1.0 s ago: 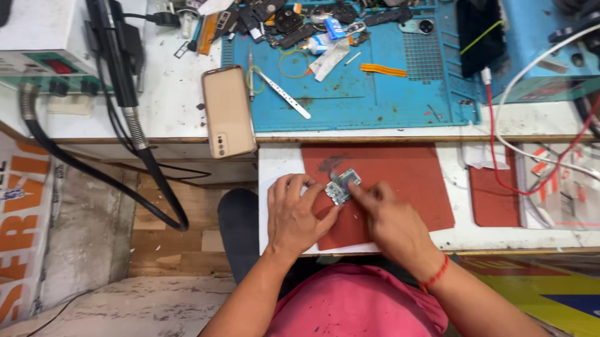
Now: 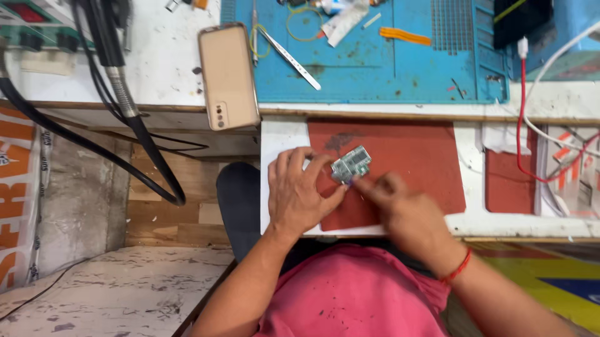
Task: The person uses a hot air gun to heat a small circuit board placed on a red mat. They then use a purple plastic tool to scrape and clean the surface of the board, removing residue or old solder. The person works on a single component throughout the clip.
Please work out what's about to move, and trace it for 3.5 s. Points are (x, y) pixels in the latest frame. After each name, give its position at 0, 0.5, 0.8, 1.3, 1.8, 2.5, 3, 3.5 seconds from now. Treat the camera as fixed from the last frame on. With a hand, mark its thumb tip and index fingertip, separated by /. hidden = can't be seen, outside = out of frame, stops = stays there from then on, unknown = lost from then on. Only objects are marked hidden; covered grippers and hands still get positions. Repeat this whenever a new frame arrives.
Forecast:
purple plastic cleaning tool: (353, 183) (364, 167) (362, 156) (448, 168) outside (466, 149) (356, 156) (356, 174)
left hand: (342, 188)/(330, 160) (348, 192)/(332, 167) (345, 187)/(332, 167) (355, 193)/(331, 158) (400, 196)/(365, 159) (359, 212)/(337, 184) (339, 192)/(325, 168) (341, 186)/(326, 162)
right hand: (388, 201)/(359, 173) (386, 195)/(361, 171) (389, 191)/(364, 167) (413, 190)/(429, 181) (528, 178)/(536, 173) (445, 177)/(443, 175) (383, 188)/(364, 154) (384, 203)/(352, 169)

